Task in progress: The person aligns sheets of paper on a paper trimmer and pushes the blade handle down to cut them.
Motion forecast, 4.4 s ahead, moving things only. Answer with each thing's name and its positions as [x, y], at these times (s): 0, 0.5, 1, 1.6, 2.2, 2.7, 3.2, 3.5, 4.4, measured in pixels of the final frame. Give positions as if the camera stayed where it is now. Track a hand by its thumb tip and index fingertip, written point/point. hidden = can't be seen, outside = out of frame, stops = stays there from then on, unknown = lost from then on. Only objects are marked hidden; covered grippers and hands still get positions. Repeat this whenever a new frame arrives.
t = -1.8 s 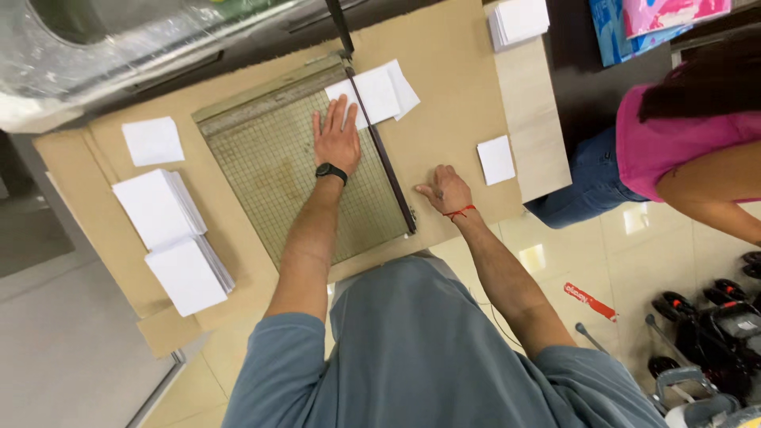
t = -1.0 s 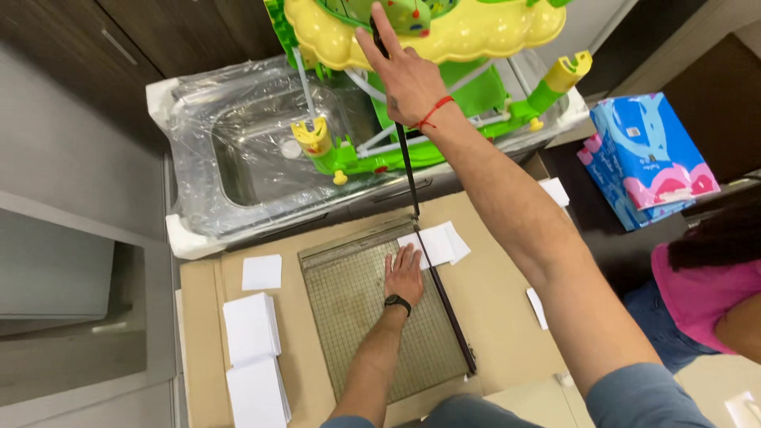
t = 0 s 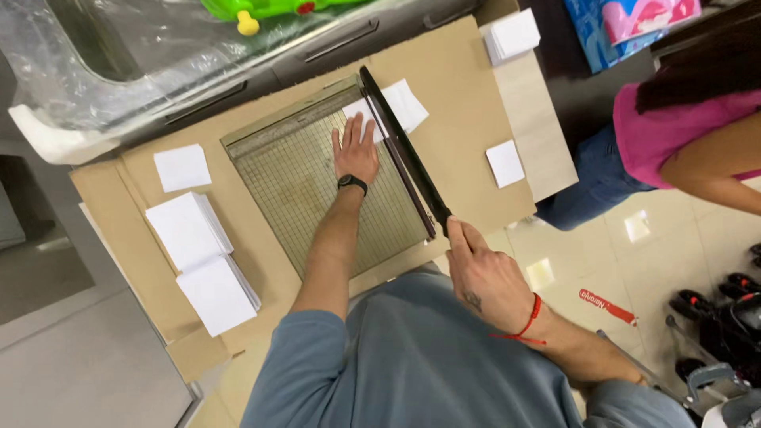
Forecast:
black paper trimmer blade arm: [411, 160] [412, 159] [407, 159] [432, 108] outside [390, 23] [390, 23] hidden hidden
small bunch of white paper sheets: [380, 113] [380, 113] [380, 113] [380, 113] [380, 113] [380, 113] [407, 110] [408, 114] [486, 237]
left hand: [372, 139]/[373, 117] [377, 138]/[377, 115] [375, 142]/[375, 117] [373, 137]/[372, 113] [358, 127]/[355, 101] [368, 132]/[363, 112] [383, 140]/[372, 125] [399, 130]/[392, 100] [470, 244]/[472, 212]
right hand: [452, 256]/[449, 217] [452, 262]/[451, 231] [442, 251]/[443, 226] [466, 155]/[485, 148] outside [413, 71]/[411, 66] [423, 122]/[424, 120] [435, 154]/[440, 160] [484, 245]/[491, 253]

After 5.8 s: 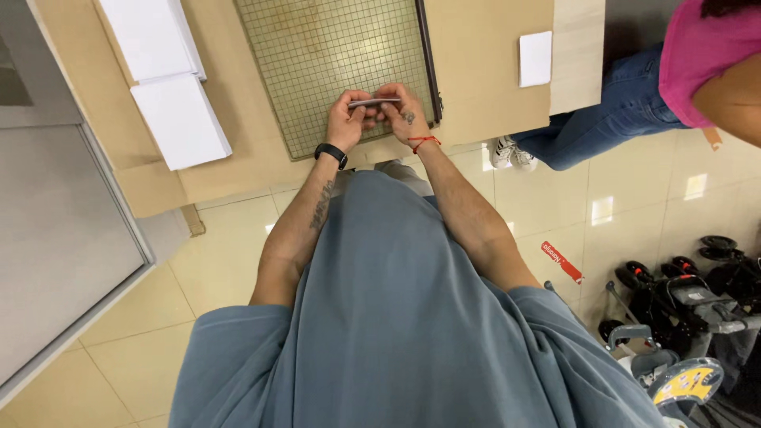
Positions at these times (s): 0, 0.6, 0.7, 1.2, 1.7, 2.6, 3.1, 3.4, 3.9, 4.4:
small bunch of white paper sheets: [373, 102] [371, 95] [370, 97] [371, 96] [370, 100] [512, 81] [544, 59] [538, 52] stops
left hand: [363, 104]/[371, 95] [361, 90]/[364, 89] [361, 90]/[366, 90] [362, 104]/[365, 90] [357, 102]/[363, 94] [429, 90]/[435, 71] [430, 124]/[435, 118] [439, 131]/[442, 122] [390, 134]/[391, 129] [269, 179]/[270, 172]
right hand: [382, 101]/[379, 88] [389, 87]/[380, 85] [389, 88]/[380, 86] [376, 105]/[375, 84] [378, 100]/[375, 93] [506, 98]/[502, 104] [541, 74]/[533, 96] [485, 132]/[483, 136] [381, 104]/[389, 108] [223, 137]/[216, 121]

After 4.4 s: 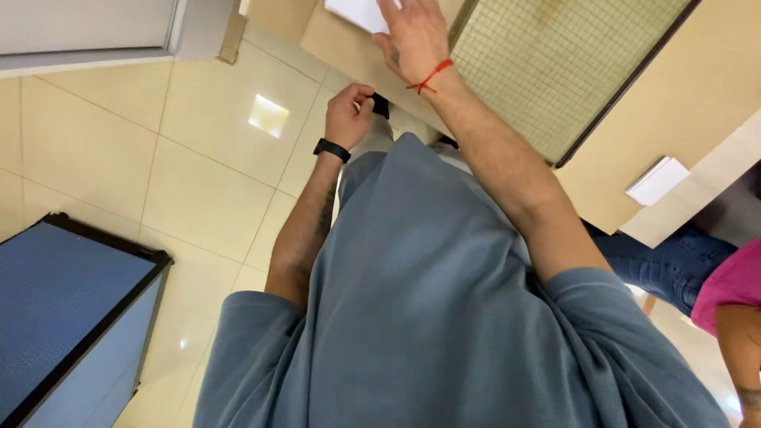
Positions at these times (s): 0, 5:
left hand: [370, 99]/[376, 93] [355, 12]/[325, 30]

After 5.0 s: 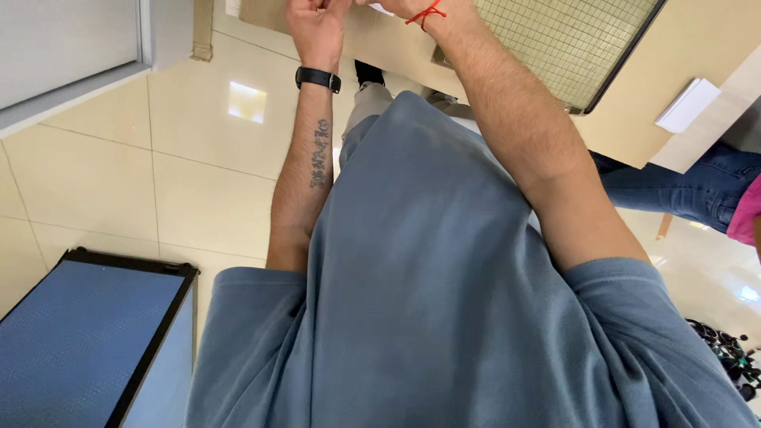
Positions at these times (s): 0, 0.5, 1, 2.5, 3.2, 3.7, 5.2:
small bunch of white paper sheets: [380, 6] [374, 5] outside [541, 50] [579, 69] [592, 109] [617, 99]
left hand: outside/[321, 14] outside/[324, 15] outside [515, 42]/[523, 33] [535, 60]/[558, 46] [558, 100]/[566, 93] [589, 96]/[594, 104]

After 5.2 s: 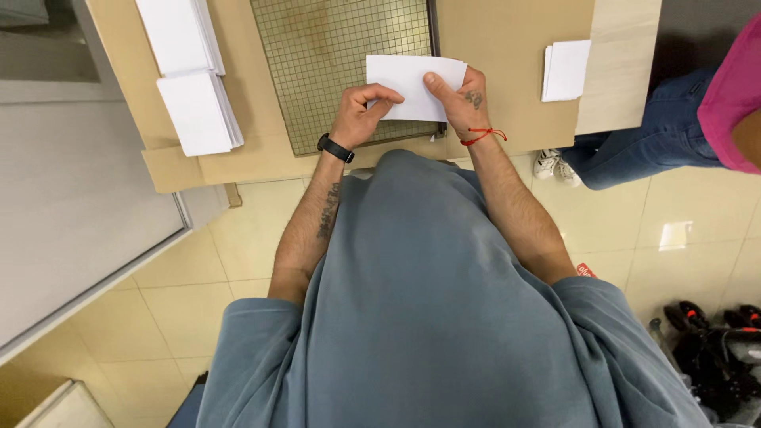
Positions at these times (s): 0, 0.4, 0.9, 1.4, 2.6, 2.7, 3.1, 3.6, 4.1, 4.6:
small bunch of white paper sheets: [414, 87] [415, 86] [412, 83] [409, 81] outside outside outside stops
left hand: [395, 96]/[403, 99] [392, 94]/[402, 97] [392, 95]/[401, 96] [388, 97]/[403, 95] [396, 13]/outside [400, 10]/outside [405, 8]/outside [403, 4]/outside [401, 1]/outside outside
right hand: [425, 74]/[425, 73] [426, 75]/[427, 71] [426, 71]/[429, 69] [437, 69]/[440, 68] outside/[448, 1] outside outside outside/[448, 1] stops

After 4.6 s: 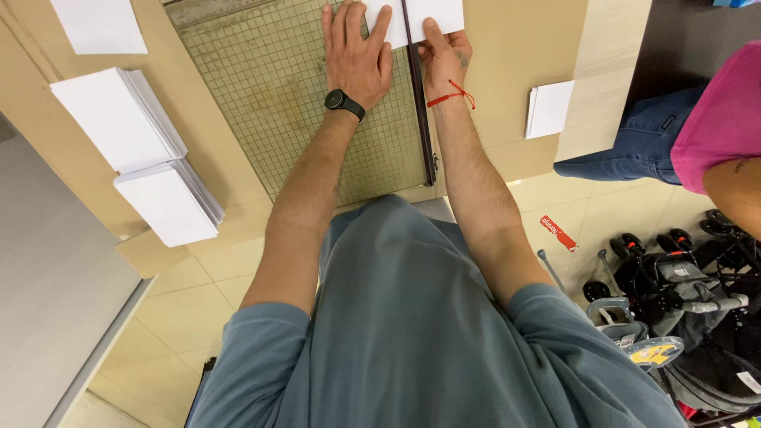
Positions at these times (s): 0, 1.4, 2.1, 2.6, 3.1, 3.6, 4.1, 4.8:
black paper trimmer blade arm: hidden outside outside [455, 123] [445, 86] [442, 69] [567, 70] hidden
small bunch of white paper sheets: [413, 17] [436, 7] stops
left hand: [385, 41]/[387, 7] [416, 28]/outside [418, 22]/outside [417, 33]/outside [420, 37]/outside [419, 38]/outside [421, 23]/outside [414, 31]/outside
right hand: [428, 16]/[434, 21] outside unknown

